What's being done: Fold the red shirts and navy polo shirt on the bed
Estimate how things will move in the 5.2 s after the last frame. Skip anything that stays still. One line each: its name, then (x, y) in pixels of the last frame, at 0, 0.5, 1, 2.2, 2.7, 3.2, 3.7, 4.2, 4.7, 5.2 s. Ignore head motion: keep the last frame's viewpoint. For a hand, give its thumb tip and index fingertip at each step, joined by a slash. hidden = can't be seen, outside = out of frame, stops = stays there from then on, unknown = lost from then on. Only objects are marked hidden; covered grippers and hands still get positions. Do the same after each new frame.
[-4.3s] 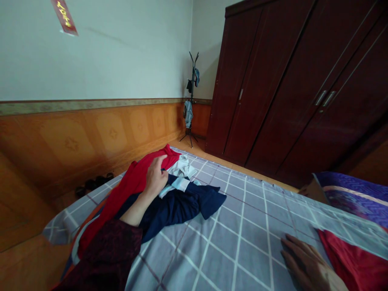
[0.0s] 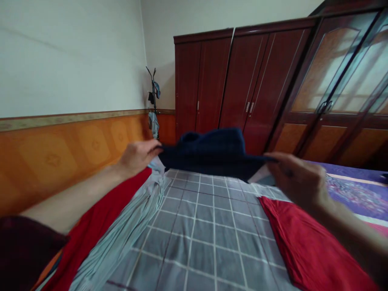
navy polo shirt: (209, 160) (204, 217) (203, 234) (201, 216) (201, 215) (202, 217) (202, 220) (204, 220) (202, 224) (202, 224)
left hand: (162, 150)/(161, 152) (146, 231)/(153, 237) (165, 243)/(172, 230) (176, 174)/(175, 170) (179, 170)/(177, 171) (176, 169)/(174, 169) (174, 170)/(174, 171) (175, 171)/(175, 169) (206, 190)/(207, 181) (192, 182)/(192, 173)
right hand: (269, 166)/(262, 157) (268, 275)/(251, 264) (251, 254)/(242, 240) (234, 178)/(234, 179) (233, 179)/(234, 181) (238, 179)/(238, 182) (238, 179)/(240, 182) (239, 181)/(240, 182) (211, 193)/(211, 182) (216, 189)/(219, 180)

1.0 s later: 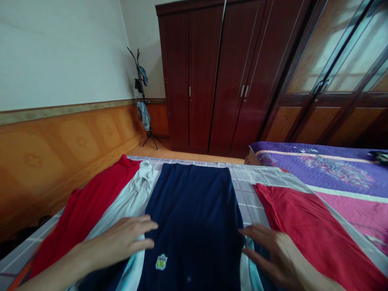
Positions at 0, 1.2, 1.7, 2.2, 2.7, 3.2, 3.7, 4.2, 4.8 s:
navy polo shirt: (194, 230) (194, 208) (195, 206) (197, 208) (197, 210) (198, 210) (197, 214) stops
left hand: (151, 246)/(159, 230) (167, 167)/(166, 163) (169, 162)/(168, 164) (166, 162)/(164, 162) (164, 163)/(164, 164) (165, 164)/(165, 162) (199, 182)/(199, 172) (183, 174)/(183, 165) (177, 171)/(175, 164)
right hand: (245, 251)/(235, 235) (227, 167)/(228, 168) (226, 168)/(227, 170) (232, 167)/(233, 171) (233, 168)/(234, 170) (233, 170)/(234, 170) (203, 184)/(204, 173) (209, 180)/(213, 170) (214, 177)/(220, 168)

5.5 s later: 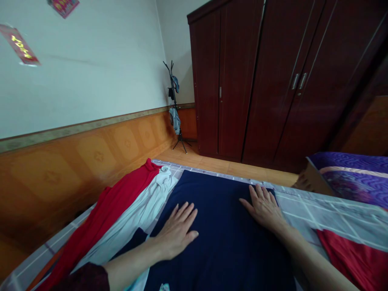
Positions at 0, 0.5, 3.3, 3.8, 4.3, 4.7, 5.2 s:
navy polo shirt: (221, 242) (221, 242) (221, 242) (222, 246) (222, 257) (221, 269) (217, 286)
right hand: (239, 199)/(248, 186) (224, 213)/(230, 195) unknown

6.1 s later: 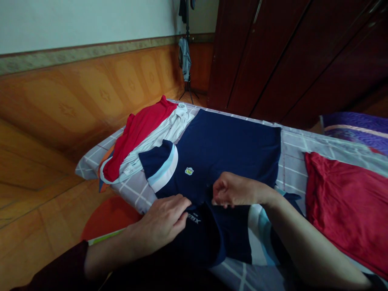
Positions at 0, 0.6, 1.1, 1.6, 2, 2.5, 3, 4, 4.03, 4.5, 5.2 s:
navy polo shirt: (218, 174) (220, 176) (216, 174) (212, 173) (214, 169) (216, 169) (219, 167) (223, 175) (224, 175) (225, 174) (228, 185)
left hand: (184, 213)/(191, 211) (199, 229)/(194, 226) (257, 225)/(268, 206) (260, 233)/(275, 214) (262, 234)/(278, 216) (263, 227)/(277, 208) (258, 225)/(271, 204) (152, 155)/(148, 155) (151, 154)/(147, 155) (159, 143)/(154, 146) (178, 180)/(182, 178)
right hand: (213, 200)/(218, 205) (238, 176)/(238, 176) (294, 217)/(299, 216) (323, 241)/(317, 240) (309, 199)/(305, 199) (287, 186)/(289, 195) (277, 177)/(284, 168) (178, 190)/(178, 174) (178, 190)/(179, 174) (182, 181)/(180, 168) (208, 158)/(203, 151)

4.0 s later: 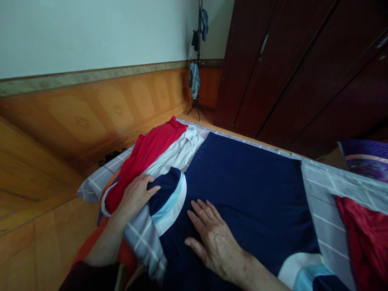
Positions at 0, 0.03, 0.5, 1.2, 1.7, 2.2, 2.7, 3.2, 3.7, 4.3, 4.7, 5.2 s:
navy polo shirt: (236, 214) (237, 214) (240, 217) (245, 231) (243, 229) (241, 232) (242, 226) (243, 205) (244, 200) (245, 199) (243, 204) (229, 232)
left hand: (158, 184)/(154, 183) (157, 184)/(153, 184) (168, 178)/(162, 179) (186, 223)/(191, 221) (195, 179)/(204, 173) (201, 174)/(201, 175) (201, 173)/(195, 174) (193, 174)/(191, 174) (189, 173)/(185, 175) (186, 174)/(182, 174) (197, 184)/(195, 183) (207, 207)/(209, 201)
right hand: (186, 242)/(186, 214) (186, 242)/(187, 214) (192, 233)/(189, 208) (221, 196)/(215, 185) (223, 199)/(220, 184) (223, 197)/(220, 182) (223, 198)/(220, 184) (221, 199)/(213, 187) (221, 199)/(212, 188) (221, 201)/(213, 198) (212, 207)/(204, 196) (308, 250)/(301, 227)

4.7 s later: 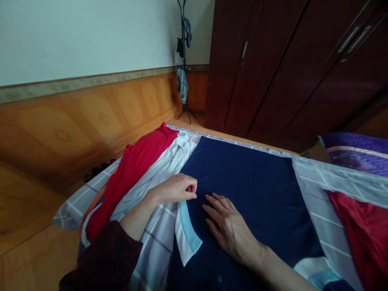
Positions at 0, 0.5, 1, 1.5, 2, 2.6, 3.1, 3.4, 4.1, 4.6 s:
navy polo shirt: (242, 212) (232, 247) (226, 225) (222, 223) (217, 213) (223, 214) (222, 212) stops
left hand: (192, 194)/(190, 194) (205, 220)/(207, 213) outside outside (272, 279)/(275, 281) outside outside outside outside outside
right hand: (210, 220)/(201, 208) (316, 260)/(304, 233) outside outside (329, 260)/(312, 240) (323, 257)/(317, 259) (314, 254)/(323, 269) (314, 255)/(322, 263) (313, 255)/(319, 267) (312, 253)/(318, 262)

